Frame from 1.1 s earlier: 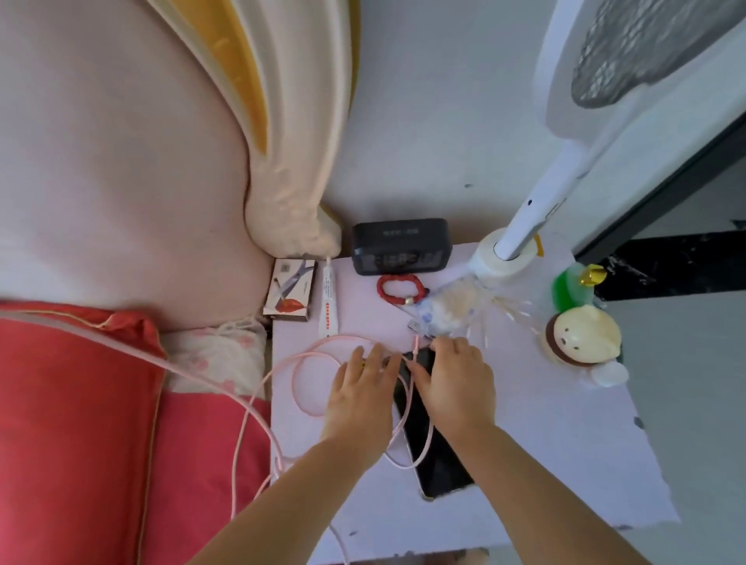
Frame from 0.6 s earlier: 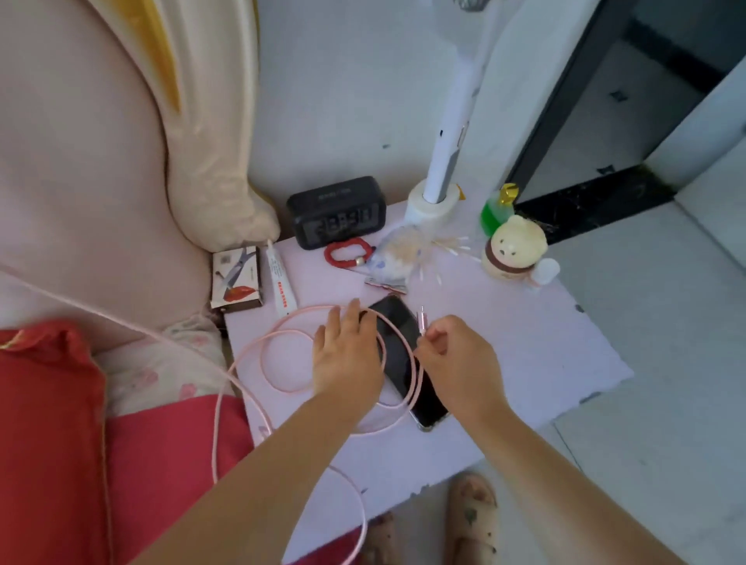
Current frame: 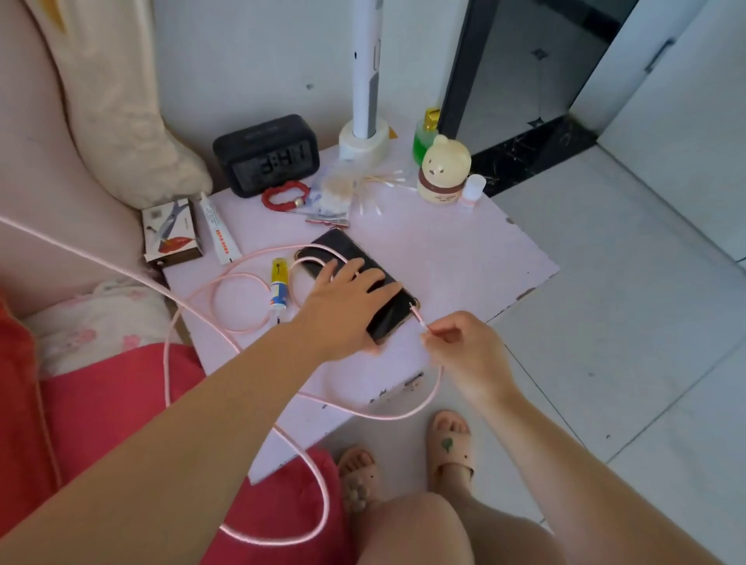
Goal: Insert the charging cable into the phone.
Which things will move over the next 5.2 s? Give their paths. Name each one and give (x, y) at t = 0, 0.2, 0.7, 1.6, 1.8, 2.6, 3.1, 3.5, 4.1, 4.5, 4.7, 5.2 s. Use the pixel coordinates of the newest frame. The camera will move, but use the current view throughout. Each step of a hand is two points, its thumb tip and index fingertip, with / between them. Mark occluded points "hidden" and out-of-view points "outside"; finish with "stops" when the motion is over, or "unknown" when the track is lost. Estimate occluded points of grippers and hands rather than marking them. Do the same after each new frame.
pink charging cable: (315, 398) (314, 403) (309, 399) (310, 410) (323, 418) (301, 401) (301, 399) (300, 396) (297, 401) (295, 405) (291, 428) (270, 413)
left hand: (379, 339)/(399, 279) (374, 349)/(412, 288) (379, 337)/(412, 277) (383, 328)/(411, 269) (385, 326)/(410, 268) (383, 327)/(409, 270) (382, 326)/(409, 271) (383, 329)/(408, 277) (382, 338)/(399, 290) (394, 341)/(408, 283) (381, 341)/(390, 250) (293, 319)/(325, 291)
right hand: (423, 331)/(426, 333) (429, 332)/(429, 332) (439, 322)/(430, 325) (421, 308)/(418, 318) (420, 306)/(422, 312) (418, 310)/(421, 319) (423, 309)/(423, 310) (418, 306)/(419, 316) (413, 316)/(419, 326) (423, 319)/(429, 323) (423, 325)/(426, 314) (413, 325)/(415, 309)

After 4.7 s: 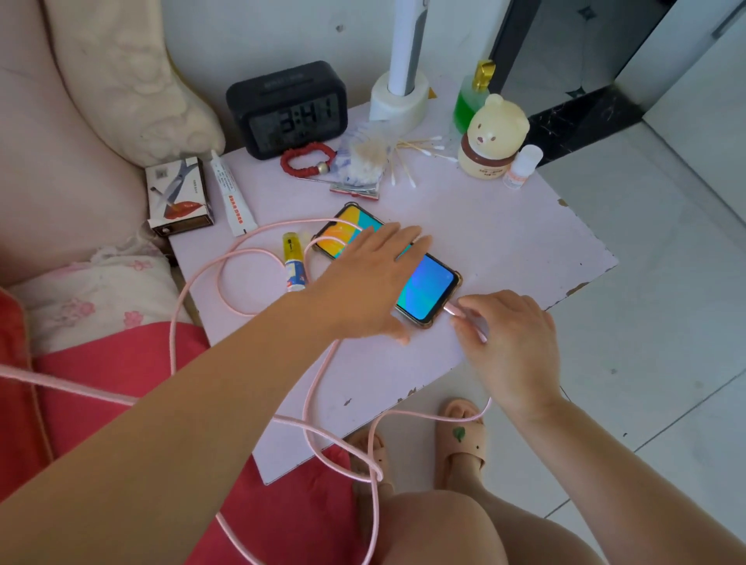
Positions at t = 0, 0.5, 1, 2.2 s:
pink charging cable: (309, 425) (287, 408) (274, 415) (274, 415)
left hand: (411, 333)/(428, 231) (314, 303)/(351, 274) (333, 300)/(344, 284) (339, 315)/(330, 282)
right hand: (459, 318)/(464, 306) (450, 318)/(453, 300) (430, 319)/(429, 300) (364, 298)/(395, 228)

